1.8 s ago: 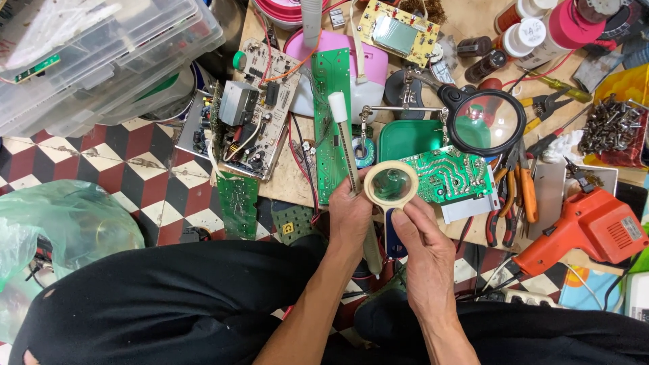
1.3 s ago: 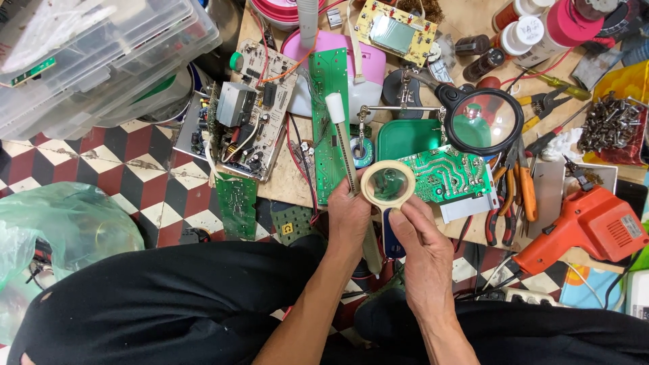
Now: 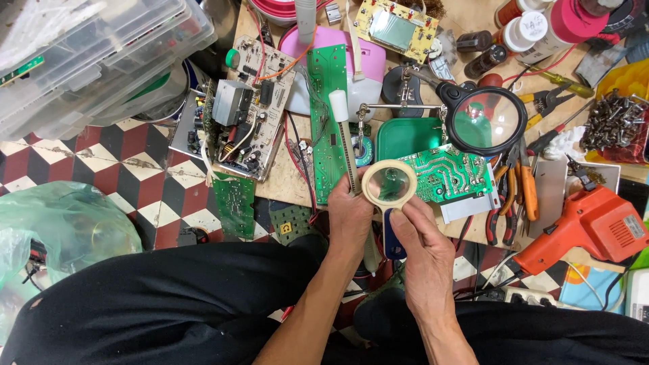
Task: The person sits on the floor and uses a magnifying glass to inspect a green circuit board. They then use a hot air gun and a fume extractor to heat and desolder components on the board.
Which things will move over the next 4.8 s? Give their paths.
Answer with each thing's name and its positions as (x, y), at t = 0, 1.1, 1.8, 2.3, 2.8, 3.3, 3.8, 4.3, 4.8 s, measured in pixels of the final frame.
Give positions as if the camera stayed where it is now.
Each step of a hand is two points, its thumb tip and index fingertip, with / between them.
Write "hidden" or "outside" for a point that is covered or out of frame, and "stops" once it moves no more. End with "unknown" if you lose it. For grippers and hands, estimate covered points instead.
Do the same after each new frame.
beige desoldering pump with white cap: (355, 185) (348, 188) (352, 193) (353, 190) (356, 187) (334, 209) (301, 224) (301, 225) (267, 197)
cream-rimmed magnifying glass with blue handle: (391, 207) (391, 207) (391, 211) (391, 210) (393, 209) (541, 220) (498, 183) stops
left hand: (386, 179)/(379, 168) (368, 177)/(374, 174) (380, 187)/(378, 173) (381, 184)/(377, 173) (385, 181)/(378, 173) (361, 194)/(359, 200) (312, 193)/(320, 202) (299, 195)/(317, 198) (308, 181)/(311, 181)
right hand: (395, 216)/(391, 197) (396, 217)/(392, 199) (396, 223)/(391, 202) (397, 221)/(394, 203) (398, 220)/(396, 200) (544, 231)/(530, 223) (518, 207)/(519, 198) (378, 293)/(367, 270) (542, 264)/(540, 255)

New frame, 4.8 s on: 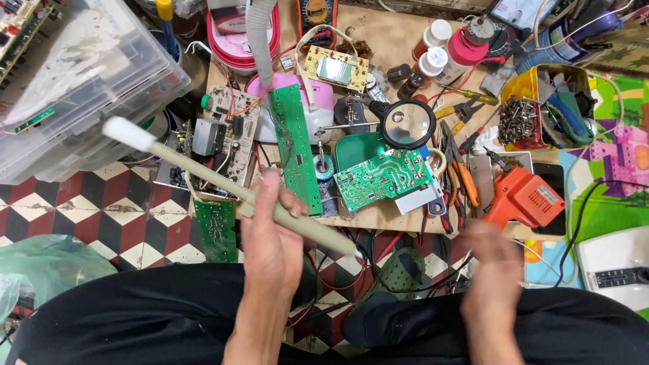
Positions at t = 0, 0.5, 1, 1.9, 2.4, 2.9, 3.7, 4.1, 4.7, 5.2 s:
beige desoldering pump with white cap: (241, 195) (204, 190) (191, 206) (220, 155) stops
orange soldering gun: (522, 201) (521, 203) (584, 206) (419, 221) (415, 221) stops
left hand: (272, 177)/(276, 181) (256, 171)/(254, 173) (219, 180)/(236, 188) (243, 130)/(265, 136) (240, 132)/(264, 143) stops
right hand: (477, 229)/(475, 223) (490, 208)/(508, 236) (550, 215)/(540, 224) (384, 231)/(384, 240) (380, 231)/(380, 237) (379, 231)/(381, 235) (378, 235)/(380, 237) (379, 233)/(379, 236) (380, 233)/(378, 236) (375, 235)/(387, 214)

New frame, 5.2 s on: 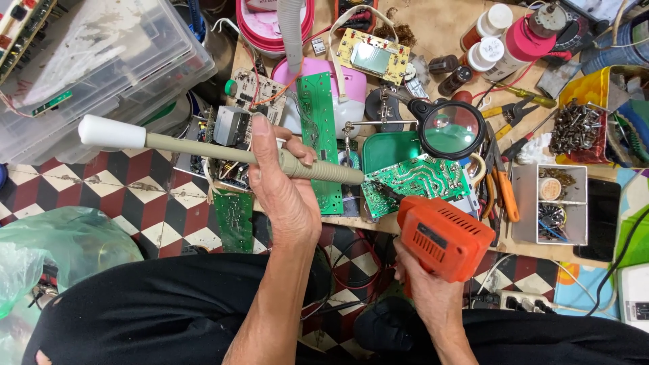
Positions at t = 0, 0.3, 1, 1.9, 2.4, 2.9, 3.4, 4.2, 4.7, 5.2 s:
beige desoldering pump with white cap: (238, 155) (245, 155) (262, 155) (245, 152) (237, 157) stops
orange soldering gun: (442, 238) (486, 261) (641, 223) (575, 249) (451, 239) (453, 242) (456, 244) (446, 241) stops
left hand: (257, 128)/(282, 138) (257, 124)/(280, 136) (262, 124)/(284, 134) (273, 126)/(287, 136) (269, 132)/(281, 151) stops
right hand: (398, 245)/(413, 223) (431, 255)/(489, 220) (584, 215)/(588, 214) (507, 233)/(519, 231) (407, 245)/(407, 247) (409, 247)/(416, 234) (409, 248)/(435, 216) (405, 247)/(406, 249) stops

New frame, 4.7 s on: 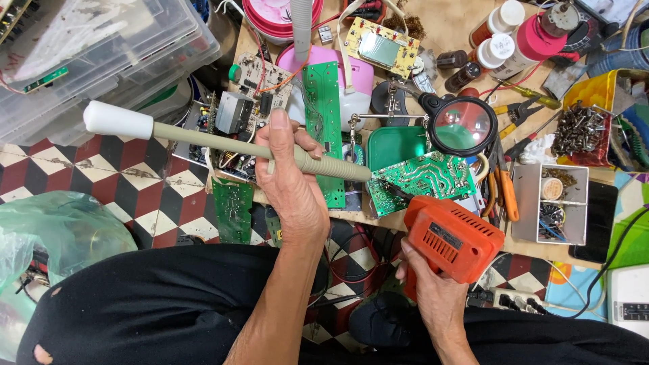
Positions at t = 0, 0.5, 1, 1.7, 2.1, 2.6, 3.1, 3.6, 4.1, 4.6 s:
left hand: (276, 123)/(286, 143) (276, 122)/(288, 141) (275, 121)/(281, 141) (275, 119)/(279, 137) (273, 118)/(278, 135) (271, 120)/(277, 138) (263, 118)/(274, 136) (267, 121)/(274, 139) (270, 121)/(277, 139) (275, 122)/(289, 138)

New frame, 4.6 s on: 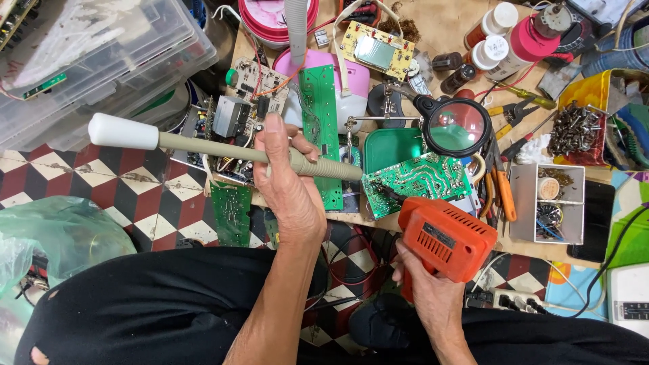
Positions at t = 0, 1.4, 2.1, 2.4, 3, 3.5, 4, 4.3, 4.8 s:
beige desoldering pump with white cap: (240, 153) (235, 153) (237, 151) (238, 151) (237, 151) (237, 151) (244, 139) (251, 135) (296, 92)
left hand: (270, 126)/(285, 141) (266, 128)/(287, 139) (267, 125)/(287, 140) (267, 126)/(286, 138) (266, 126)/(285, 138) (266, 126)/(285, 139) (277, 115)/(288, 136) (284, 112)/(298, 130) (334, 74)/(334, 95)
right hand: (402, 245)/(402, 247) (409, 244)/(404, 254) (408, 243)/(404, 260) (411, 245)/(405, 260) (410, 242)/(407, 259) (407, 244)/(410, 239) (411, 241)/(407, 258) stops

